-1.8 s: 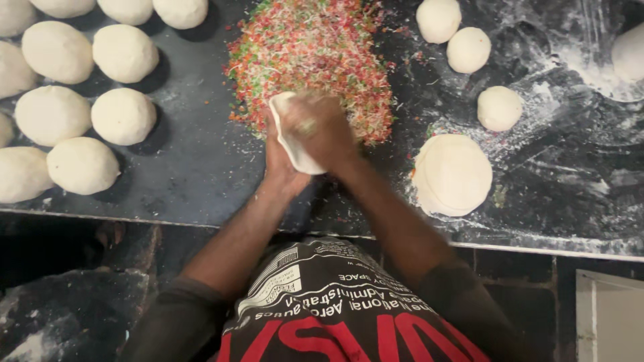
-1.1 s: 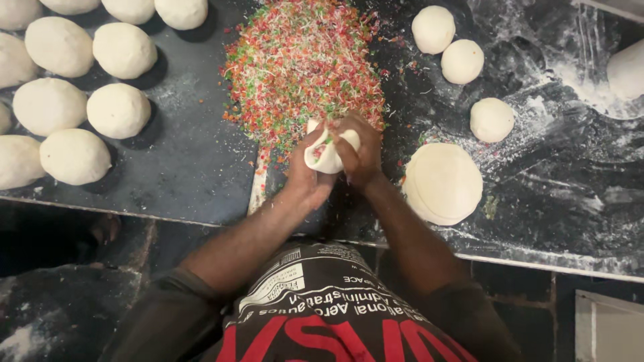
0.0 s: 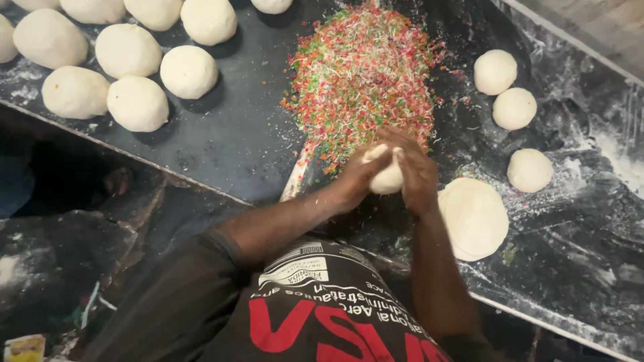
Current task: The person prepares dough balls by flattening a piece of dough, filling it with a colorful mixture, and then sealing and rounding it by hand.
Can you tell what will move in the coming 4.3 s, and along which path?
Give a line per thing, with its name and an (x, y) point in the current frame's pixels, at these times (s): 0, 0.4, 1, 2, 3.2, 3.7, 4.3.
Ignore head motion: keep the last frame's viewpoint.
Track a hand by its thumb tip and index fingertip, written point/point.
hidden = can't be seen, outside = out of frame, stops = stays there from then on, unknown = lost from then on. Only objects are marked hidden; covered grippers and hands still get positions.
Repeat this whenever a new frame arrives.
flat dough round for a filled ball: (384, 170) (391, 167) (395, 171) (274, 137) hidden hidden hidden
left hand: (390, 152)/(399, 151) (402, 144)/(413, 150) (383, 147)/(396, 149) (278, 132)/(273, 123) unknown
right hand: (405, 151)/(393, 136) (398, 163)/(402, 136) (396, 168)/(389, 144) (299, 158)/(273, 137) (366, 172)/(352, 170) (506, 185)/(506, 184) (495, 224)/(506, 228)

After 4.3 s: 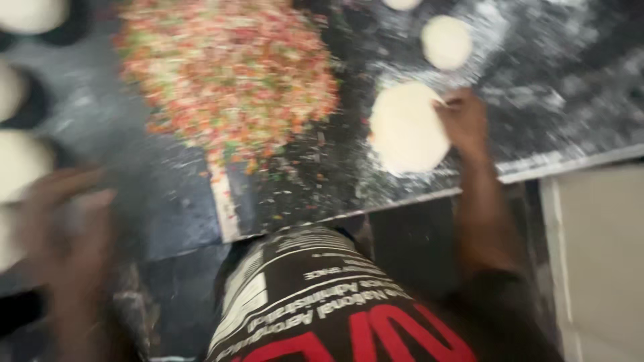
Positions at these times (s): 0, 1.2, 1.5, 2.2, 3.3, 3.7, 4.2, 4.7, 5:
flat dough round for a filled ball: (410, 127) (401, 127) (171, 190) (142, 237) (221, 137) (218, 120) (252, 138) (276, 139) (295, 131)
left hand: (110, 201)/(98, 196) (263, 178)/(278, 169) (148, 197)/(177, 163) (78, 250)/(123, 199) (164, 122)/(203, 95) (161, 111)/(202, 84) (229, 111)/(236, 104) (242, 106)/(267, 104) (261, 114)/(278, 100)
right hand: (431, 101)/(443, 97) (375, 121)/(383, 104) (300, 110)/(311, 82) (245, 110)/(234, 63) (207, 113)/(199, 87) (253, 134)/(260, 87) (252, 123)/(253, 105) (261, 127)/(257, 112) (280, 114)/(262, 107)

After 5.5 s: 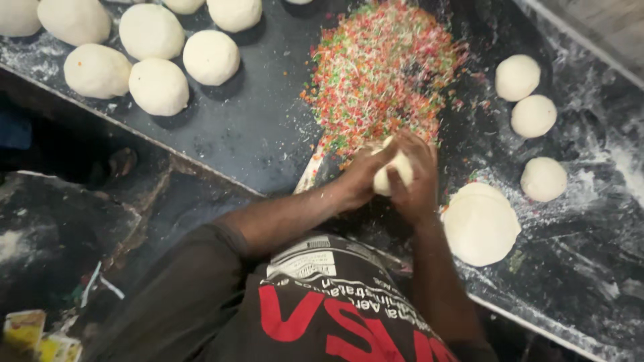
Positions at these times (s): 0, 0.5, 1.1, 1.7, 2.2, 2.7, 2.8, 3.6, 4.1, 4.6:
flat dough round for a filled ball: (392, 169) (378, 178) (282, 134) (275, 137) (510, 161) stops
flat dough round for a filled ball: (481, 225) (481, 225) (481, 225) (481, 225) (481, 225) (481, 225) (481, 225) (489, 235) (497, 214) hidden
left hand: (396, 141)/(409, 144) (378, 142)/(389, 154) (285, 136)/(282, 119) (286, 126)/(280, 116) (323, 158)/(325, 159) (313, 165)/(315, 168) (313, 162)/(316, 165) (334, 177)/(338, 180) (379, 186)/(394, 189) unknown
right hand: (396, 168)/(402, 147) (378, 170)/(384, 147) (282, 138)/(287, 125) (288, 153)/(276, 129) (505, 173)/(523, 162) (517, 226)/(522, 221) (501, 230)/(511, 228) (504, 243)/(516, 246) (460, 223)/(471, 208) (411, 112)/(448, 94)

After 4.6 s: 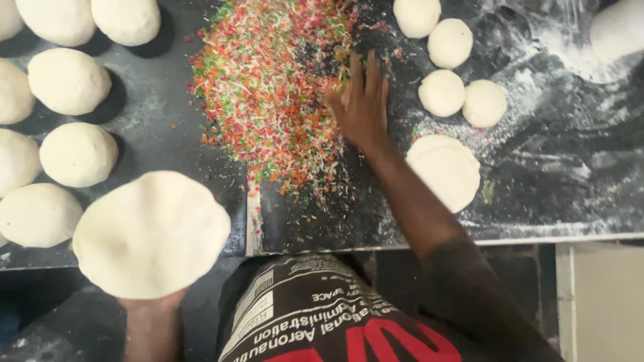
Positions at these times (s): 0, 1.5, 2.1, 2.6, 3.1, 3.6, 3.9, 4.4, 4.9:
flat dough round for a filled ball: hidden hidden (273, 172) (297, 184) (294, 180) (315, 188) (317, 211) (321, 206) (312, 215)
pile of colorful filling mixture: (277, 85) (258, 118) (238, 134) stops
right hand: (330, 93)/(358, 56) (296, 150)/(284, 123) (276, 171)/(276, 135) (313, 166)/(321, 143) (309, 172)/(309, 152) (322, 171)/(321, 151) (333, 158)/(323, 142) (346, 177)/(344, 142) (349, 181)/(334, 150)

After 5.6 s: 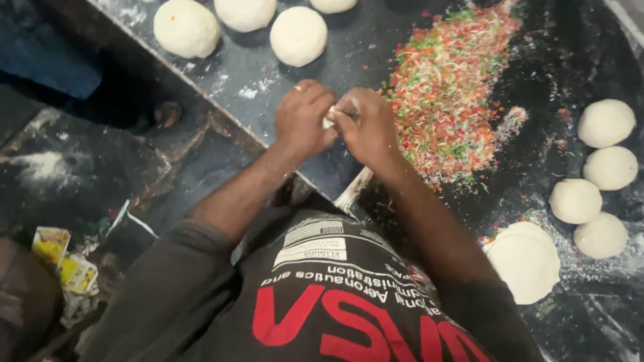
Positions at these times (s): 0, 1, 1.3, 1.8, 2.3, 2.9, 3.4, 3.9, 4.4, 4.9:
flat dough round for a filled ball: (330, 119) (358, 115) (393, 66) hidden hidden hidden hidden hidden hidden hidden
flat dough round for a filled ball: (524, 262) (524, 262) (524, 262) (524, 262) (524, 262) (530, 254) (305, 121) (314, 123) (363, 131) (408, 134)
pile of colorful filling mixture: (447, 101) (447, 101) (447, 101) (447, 101) (447, 101) (447, 101) (447, 101) (452, 97) (442, 95) (441, 78)
left hand: (339, 125)/(334, 111) (313, 118)/(322, 94) (239, 88)/(242, 78) (245, 89)/(235, 70) (358, 141)/(359, 137) (372, 166)/(376, 165) (300, 104)/(338, 113) (281, 97)/(319, 102) (326, 88)/(369, 100) (383, 92)/(422, 101)
right hand: (334, 121)/(341, 117) (385, 124)/(376, 101) (340, 96)/(410, 37) (425, 182)/(428, 177) (513, 268)/(525, 273) (516, 264)/(542, 257) (388, 211)/(429, 182) (380, 99)/(407, 71) (392, 135)/(406, 114) (396, 133)/(410, 104)

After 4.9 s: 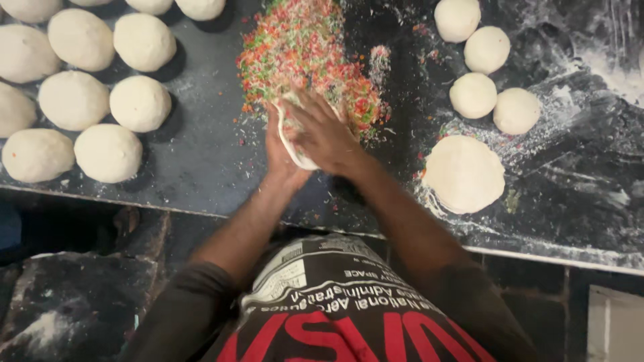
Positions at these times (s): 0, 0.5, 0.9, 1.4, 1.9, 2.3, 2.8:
flat dough round for a filled ball: (299, 133) (328, 141) (331, 153) (351, 161) (351, 156) (344, 154) (334, 163)
left hand: (263, 103)/(302, 89) (312, 108)/(331, 102) (321, 118)/(326, 112) (343, 121)/(360, 125) (350, 115)/(370, 120) (351, 112)/(372, 121) (339, 123)/(351, 119)
right hand: (297, 131)/(294, 97) (344, 133)/(352, 111) (341, 149)/(347, 125) (354, 141)/(351, 131) (363, 129)/(359, 108) (347, 151)/(355, 115) (350, 148)/(348, 122)

